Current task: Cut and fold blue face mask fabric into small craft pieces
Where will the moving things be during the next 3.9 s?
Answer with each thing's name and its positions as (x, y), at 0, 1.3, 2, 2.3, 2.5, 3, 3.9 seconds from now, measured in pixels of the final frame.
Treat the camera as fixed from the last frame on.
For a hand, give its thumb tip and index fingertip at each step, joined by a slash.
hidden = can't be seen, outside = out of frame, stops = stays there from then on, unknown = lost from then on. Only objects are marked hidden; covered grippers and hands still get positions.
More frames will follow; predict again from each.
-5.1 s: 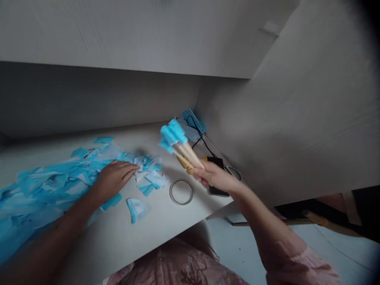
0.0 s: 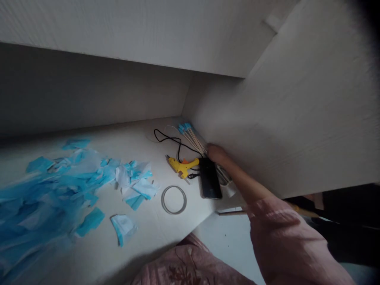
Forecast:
bundle of wooden sticks with blue tips: (194, 139) (222, 143) (218, 166) (225, 170) (220, 166) (227, 175) (230, 174)
right hand: (204, 154)/(206, 150) (230, 155)/(226, 142) (228, 179)/(223, 165) (234, 183)/(229, 170) (228, 177)/(224, 167) (250, 203)/(249, 196) (339, 197)/(321, 184)

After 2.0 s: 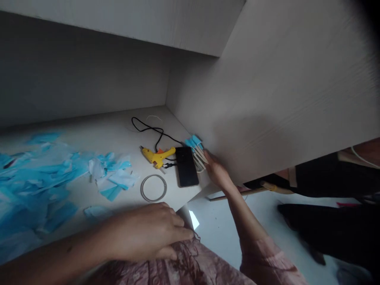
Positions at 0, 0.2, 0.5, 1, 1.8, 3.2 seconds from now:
bundle of wooden sticks with blue tips: (199, 152) (206, 156) (202, 152) (207, 160) (202, 156) (202, 156)
left hand: (177, 259)/(194, 244) (159, 275)/(181, 252) unknown
right hand: (209, 165)/(206, 152) (215, 168)/(212, 156) (210, 163)/(207, 153) (229, 185)/(230, 179) (297, 169)/(286, 160) (212, 160)/(209, 157)

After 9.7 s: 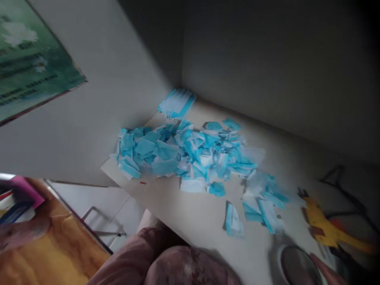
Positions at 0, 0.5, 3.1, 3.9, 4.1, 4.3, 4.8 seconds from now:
metal wire ring: hidden (296, 277) outside (286, 255) (270, 230) (277, 217) (278, 213)
pile of blue mask scraps: (181, 150) (181, 150) hidden (181, 181) stops
blue and white mask piece: hidden hidden hidden (272, 211) (258, 193) (263, 192) (337, 188)
blue and white mask piece with wire: hidden hidden hidden (241, 220) (235, 205) (243, 206) (290, 176)

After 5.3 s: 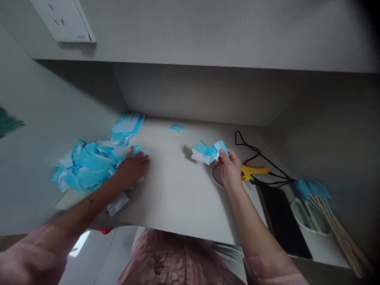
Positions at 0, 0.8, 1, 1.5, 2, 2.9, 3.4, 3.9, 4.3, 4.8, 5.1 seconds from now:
pile of blue mask scraps: (95, 165) (91, 160) (91, 160) (91, 160) (95, 163) (105, 164) stops
blue and white mask piece: (220, 149) (192, 165) (192, 165) (192, 166) (190, 166) (208, 156) (208, 152) (198, 161) (195, 161) (191, 160) (194, 159)
blue and white mask piece with wire: (204, 153) (181, 180) (181, 179) (182, 180) (179, 180) (191, 169) (180, 156) (177, 150) stops
left hand: (143, 165)/(151, 165) (180, 133)/(179, 131) (172, 133)/(172, 134) (108, 180)/(113, 158) (127, 188)/(135, 175) (195, 167)/(190, 170) (182, 149)/(183, 149) (193, 163)/(189, 170) (192, 161)/(189, 166) (192, 159)/(188, 163) (194, 160)/(191, 164)
right hand: (219, 149)/(220, 152) (191, 166)/(188, 163) (191, 165)/(187, 163) (190, 166)/(188, 163) (190, 166)/(189, 164) (205, 155)/(208, 154) (207, 154)/(208, 149) (196, 160)/(197, 156) (201, 156)/(199, 158) (195, 161)/(194, 159) (200, 158)/(199, 158)

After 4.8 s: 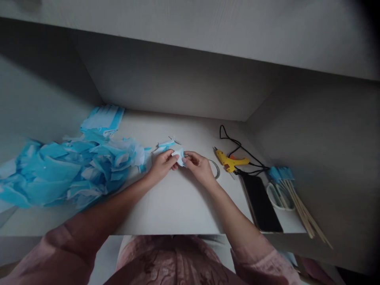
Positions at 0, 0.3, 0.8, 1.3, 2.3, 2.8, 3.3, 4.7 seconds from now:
blue and white mask piece: (179, 157) (183, 155) (180, 153) (185, 158) (183, 163) stops
left hand: (181, 155)/(176, 160) (183, 156)/(179, 161) (184, 160)/(179, 167) (183, 161)/(180, 167) (184, 160)/(180, 159) stops
right hand: (184, 158)/(182, 156) (189, 154)/(188, 154) (185, 157)/(183, 150) (188, 155)/(186, 157) (184, 158)/(184, 161) stops

